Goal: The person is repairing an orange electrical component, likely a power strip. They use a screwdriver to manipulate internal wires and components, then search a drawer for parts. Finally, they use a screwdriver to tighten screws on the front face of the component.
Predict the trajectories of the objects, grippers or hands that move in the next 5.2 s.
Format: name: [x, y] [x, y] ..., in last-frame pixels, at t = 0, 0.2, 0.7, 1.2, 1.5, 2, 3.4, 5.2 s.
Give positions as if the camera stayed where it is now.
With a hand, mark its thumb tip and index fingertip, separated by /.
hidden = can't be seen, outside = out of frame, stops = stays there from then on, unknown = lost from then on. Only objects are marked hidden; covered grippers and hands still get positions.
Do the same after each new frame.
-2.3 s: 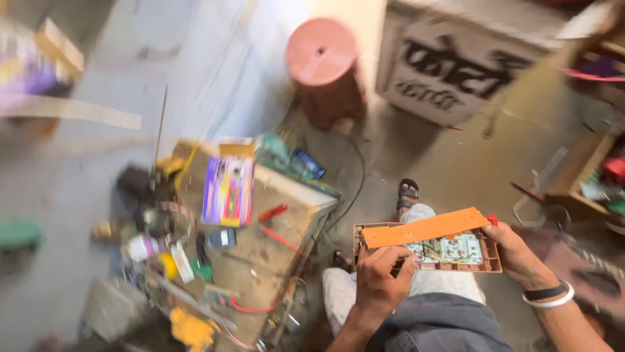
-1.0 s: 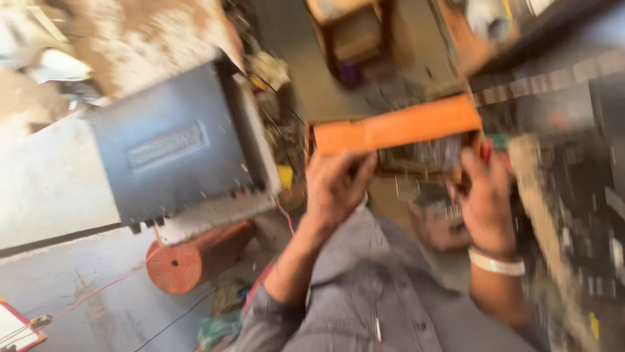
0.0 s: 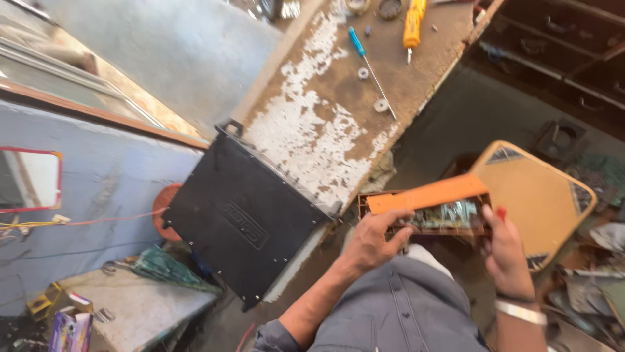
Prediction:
orange power strip box: [426, 208] [414, 175] [356, 120] [350, 100] [349, 109] [346, 108] [357, 108] [357, 108]
small red screwdriver: [501, 213] [477, 164] [404, 96] [401, 75] stops
tan square stool: [527, 200] [527, 200] [527, 200] [527, 200] [493, 226] [500, 180] [439, 126] [439, 126]
left hand: [408, 229]/[408, 212] [409, 190]/[405, 177] [343, 135]/[342, 135] [351, 118]/[343, 122] [351, 124]/[335, 138] [354, 127]/[337, 141] [384, 138]/[372, 144] [492, 40]/[487, 42]
right hand: [489, 208]/[480, 210] [465, 162]/[461, 170] [397, 94]/[402, 94] [438, 106]/[434, 104] [477, 160]/[456, 147] [463, 135]/[447, 128] [466, 40]/[471, 23] [515, 89]/[521, 81]

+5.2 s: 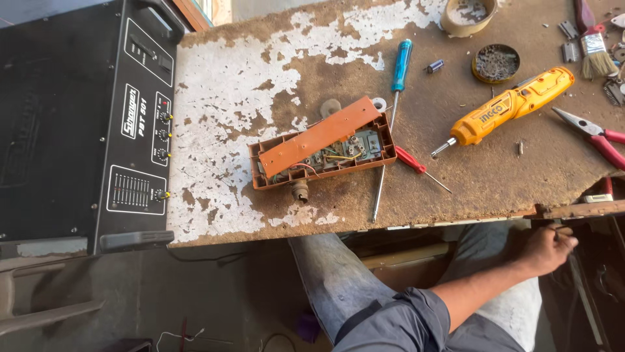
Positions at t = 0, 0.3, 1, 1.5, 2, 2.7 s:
black electrical plug: hidden hidden [496, 249] [559, 233] outside outside
left hand: [581, 237]/[572, 233] [583, 272]/[580, 229] [486, 257]/[492, 251] [430, 239]/[429, 234] [439, 245]/[439, 241] [442, 254]/[437, 250]
right hand: [543, 325]/[561, 323] [564, 324]/[590, 308] [484, 256]/[511, 238] [547, 240]/[579, 237] outside outside

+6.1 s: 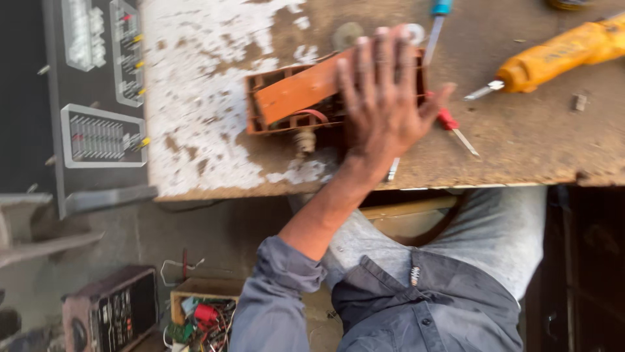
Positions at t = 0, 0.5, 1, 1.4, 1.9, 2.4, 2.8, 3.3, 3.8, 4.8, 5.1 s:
orange power strip box: [334, 93] [353, 78] hidden hidden hidden hidden hidden [457, 81] stops

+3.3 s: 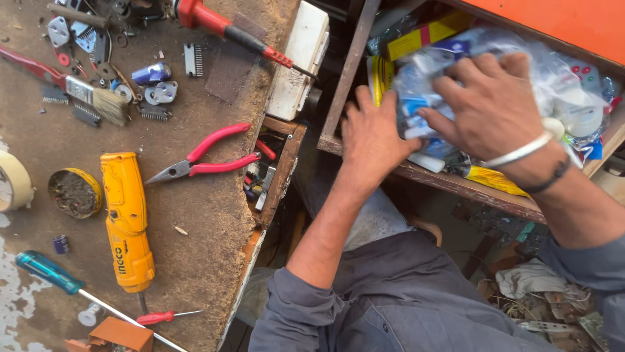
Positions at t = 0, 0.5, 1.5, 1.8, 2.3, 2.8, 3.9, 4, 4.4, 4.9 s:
clear plastic bag of blue-and-white packets: [478, 93] [501, 102] [499, 124] [497, 124] [494, 127] [490, 133] [487, 97] [487, 94] [458, 91] [453, 75]
yellow box with red stripe: [381, 80] [380, 66] [368, 73] [370, 76] [373, 81] [377, 86] [367, 92] [378, 94] stops
long yellow and red box: [426, 36] [426, 36] [428, 30] [430, 15] [425, 27] [425, 27] hidden hidden hidden hidden
left hand: [421, 146]/[391, 90] [433, 154]/[421, 57] [423, 86]/[429, 67] [396, 76]/[411, 25] [406, 96]/[395, 38] [399, 122]/[367, 83] [407, 135]/[410, 91] [414, 139]/[417, 91] [439, 133]/[417, 82] [443, 96]/[482, 58]
right hand: [423, 114]/[443, 87] [441, 121]/[473, 105] [428, 129]/[447, 97] [427, 126]/[445, 97] stops

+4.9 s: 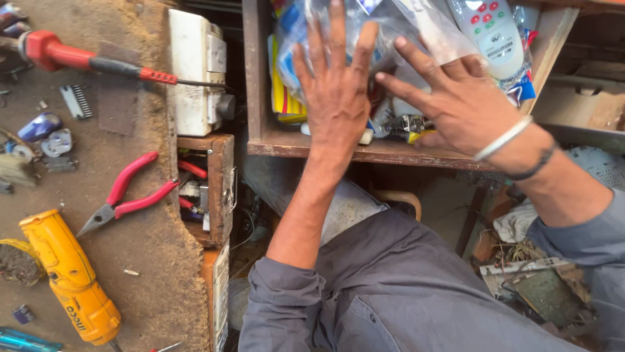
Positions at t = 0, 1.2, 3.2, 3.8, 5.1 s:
clear plastic bag of blue-and-white packets: [356, 44] [323, 43] [306, 51] [308, 45] [298, 58]
white remote with red buttons: [491, 34] [491, 34] [466, 44] [453, 21] hidden
cream remote with open battery slot: hidden [440, 54] [373, 55] hidden hidden
small blue, red and white battery box: hidden [424, 113] [441, 122] [435, 110] [442, 125]
left hand: [355, 67]/[373, 20] [370, 90]/[387, 26] [451, 90]/[423, 69] [417, 68]/[416, 36] [388, 64]/[402, 35]
right hand: [422, 136]/[381, 76] [417, 135]/[458, 112] [519, 44]/[514, 44] [417, 110]/[417, 81] [478, 60]/[491, 46]

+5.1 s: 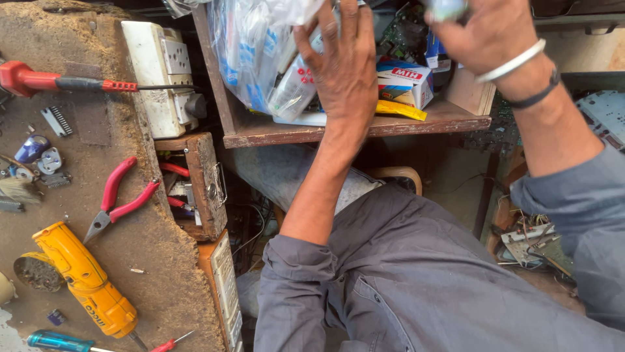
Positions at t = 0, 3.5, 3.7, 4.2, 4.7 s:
clear plastic bag of blue-and-white packets: [259, 49] [255, 43] [254, 44] [255, 36] [260, 27]
blue packaged remote: [438, 49] hidden [435, 21] [434, 18] [416, 5]
left hand: [351, 40]/[356, 8] [380, 36]/outside [398, 27]/outside [375, 28]/outside [399, 27]/outside
right hand: [434, 19]/[443, 1] [413, 25]/outside [409, 47]/[455, 4] [375, 77]/[391, 26] [394, 58]/outside

